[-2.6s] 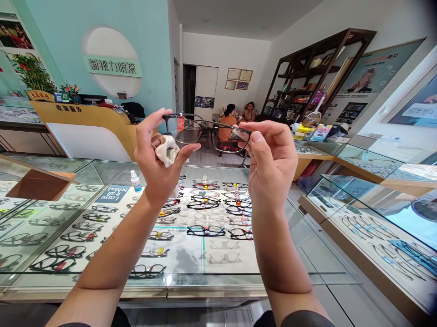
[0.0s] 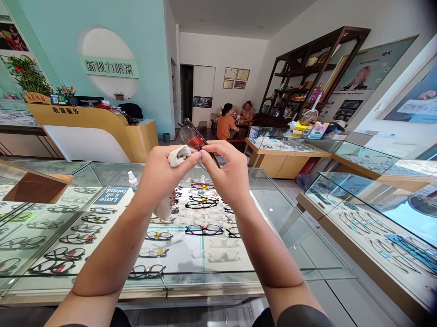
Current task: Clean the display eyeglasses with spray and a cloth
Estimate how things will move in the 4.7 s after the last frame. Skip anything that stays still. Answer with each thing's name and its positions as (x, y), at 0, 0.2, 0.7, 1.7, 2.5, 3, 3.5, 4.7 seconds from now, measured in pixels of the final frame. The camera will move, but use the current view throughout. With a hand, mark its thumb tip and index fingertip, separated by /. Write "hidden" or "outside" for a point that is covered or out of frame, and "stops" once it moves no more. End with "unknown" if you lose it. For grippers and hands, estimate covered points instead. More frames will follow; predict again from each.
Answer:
thin dark-rimmed eyeglasses with red tag: (198, 144) (197, 141) (198, 153) (203, 215) stops
thick black-framed eyeglasses with red tag: (201, 203) (201, 203) (201, 203) (201, 203) (201, 203) (212, 199) (212, 192) (195, 146)
cream cleaning cloth: (173, 165) (172, 163) (173, 158) (179, 221) (181, 215) (183, 214) (180, 208) (170, 174)
left hand: (207, 154)/(197, 163) (204, 151)/(194, 159) (196, 157)/(190, 163) (203, 212)/(200, 206) (203, 202)/(205, 194) (208, 204)/(209, 192) (200, 193)/(196, 192) (197, 149)/(189, 151)
right hand: (202, 152)/(196, 155) (200, 154)/(195, 152) (202, 160)/(208, 170) (218, 161)/(224, 168) (213, 163)/(220, 170) (211, 167)/(215, 172) (212, 171)/(213, 176) (206, 156)/(210, 162)

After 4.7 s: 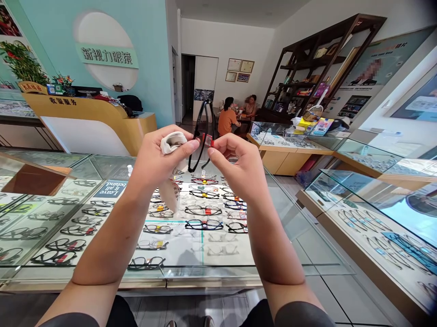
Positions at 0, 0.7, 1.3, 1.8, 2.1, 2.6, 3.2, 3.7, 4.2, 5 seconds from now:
thick black-framed eyeglasses with red tag: (201, 136) (202, 133) (204, 132) (196, 112) (188, 97) (197, 108) (208, 126) (220, 167) (218, 177) (219, 175)
cream cleaning cloth: (171, 168) (168, 171) (169, 170) (168, 163) (165, 163) (171, 166) (162, 204) (69, 248) (83, 235) (95, 223)
left hand: (199, 142)/(191, 144) (199, 145)/(188, 150) (204, 141)/(190, 148) (187, 130)/(182, 139) (176, 120)/(173, 130) (195, 131)/(186, 138) (195, 146)/(188, 149) (115, 180)/(113, 184) (115, 192)/(109, 191) (147, 167)/(143, 167)
right hand: (209, 151)/(213, 156) (226, 141)/(225, 130) (205, 158)/(198, 145) (207, 158)/(203, 149) (207, 160)/(202, 155) (194, 159)/(194, 137) (182, 162)/(180, 147) (204, 174)/(202, 163) (207, 178)/(205, 170) (206, 179)/(202, 172)

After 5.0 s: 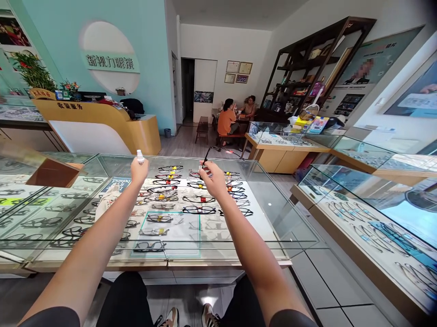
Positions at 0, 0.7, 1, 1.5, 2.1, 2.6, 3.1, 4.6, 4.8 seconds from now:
thick black-framed eyeglasses with red tag: (206, 160) (197, 168) (191, 172) (186, 177) (192, 173) (187, 177) (195, 170) stops
small spray bottle with blue label: (141, 161) (167, 171) (170, 172) (176, 174) (178, 176) (175, 174) (178, 175) (136, 167) (135, 167)
left hand: (150, 162)/(147, 162) (164, 154)/(168, 179) (166, 156)/(172, 180) (179, 164)/(178, 184) (181, 166)/(178, 185) (179, 163)/(177, 183) (181, 166)/(177, 187) (140, 173)/(136, 167) (140, 174)/(135, 167)
right hand: (200, 169)/(198, 164) (194, 172)/(190, 175) (188, 176)/(185, 181) (184, 181)/(179, 187) (189, 175)/(184, 180) (185, 180)/(179, 186) (194, 172)/(187, 174) (197, 168)/(191, 171) (198, 168)/(191, 170)

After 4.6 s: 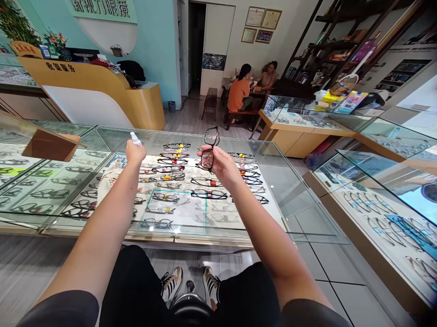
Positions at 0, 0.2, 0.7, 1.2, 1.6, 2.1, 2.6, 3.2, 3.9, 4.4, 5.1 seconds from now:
cream cleaning cloth: (109, 182) (109, 182) (109, 182) (101, 187) (183, 158) (195, 172) (196, 177) (196, 176) (190, 157) (192, 169) (193, 175)
left hand: (142, 150)/(137, 143) (142, 151)/(136, 143) (130, 165)/(120, 153) (108, 180)/(111, 173) (184, 155)/(182, 161) (192, 173)/(200, 173) (199, 181)/(200, 177) (200, 181)/(201, 177) (193, 148)/(191, 146) (201, 155)/(202, 158) (206, 163)/(206, 161)
right hand: (212, 148)/(202, 151) (213, 148)/(202, 150) (215, 147)/(205, 147) (216, 146)/(207, 145) (217, 145)/(208, 144) (218, 144)/(208, 145) (216, 145)/(206, 147) (216, 146)/(207, 146) (216, 146)/(207, 148) (211, 149)/(201, 148) (207, 153)/(196, 151)

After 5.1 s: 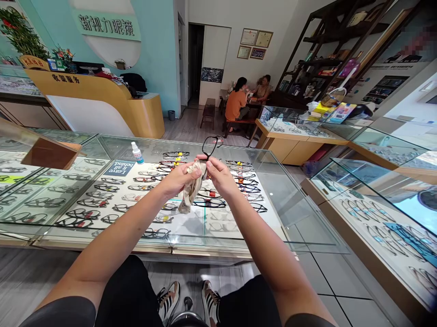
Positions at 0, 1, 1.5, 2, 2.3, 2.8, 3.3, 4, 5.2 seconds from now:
thick black-framed eyeglasses with red tag: (207, 156) (203, 160) (205, 160) (204, 163) (210, 157) (200, 166) (200, 165) (200, 163) (196, 167)
cream cleaning cloth: (192, 183) (194, 191) (194, 188) (189, 192) (195, 187) (185, 180) (182, 178) (181, 173) (183, 179)
left hand: (204, 172)/(205, 170) (200, 163)/(202, 165) (208, 179)/(209, 174) (200, 164)/(202, 171) (196, 159)/(195, 174) (188, 152)/(187, 161) (185, 153)/(181, 159) (180, 147)/(181, 154) (195, 164)/(194, 164)
right hand: (206, 162)/(195, 160) (201, 165)/(193, 177) (206, 162)/(196, 164) (202, 165)/(192, 171) (211, 159)/(199, 162) (203, 167)/(193, 175) (204, 165)/(196, 174) (203, 166)/(197, 174) (198, 172)/(191, 178)

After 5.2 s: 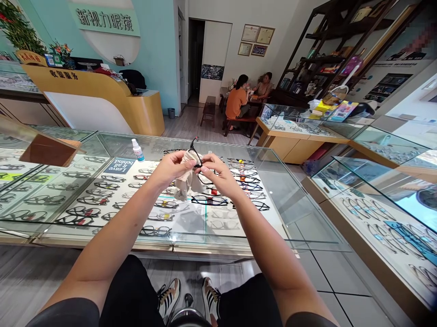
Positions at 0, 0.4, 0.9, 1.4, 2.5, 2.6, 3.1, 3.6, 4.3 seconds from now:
thick black-framed eyeglasses with red tag: (199, 164) (196, 166) (198, 166) (198, 167) (199, 171) (199, 171) (201, 170) (201, 169) (213, 159)
cream cleaning cloth: (185, 176) (184, 181) (188, 181) (191, 185) (190, 186) (190, 187) (194, 179) (191, 185) (106, 179)
left hand: (198, 161)/(196, 162) (197, 165)/(193, 166) (202, 166)/(192, 165) (202, 162)/(193, 166) (203, 162)/(193, 168) (199, 158)/(192, 168) (204, 167)/(198, 164) (192, 149)/(191, 164) (108, 153)/(106, 152)
right hand: (201, 169)/(193, 175) (200, 171)/(194, 179) (200, 170)/(199, 181) (198, 172)/(200, 183) (199, 173)/(198, 186) (199, 173)/(197, 186) (201, 168)/(198, 182) (202, 168)/(197, 181) (218, 157)/(209, 169)

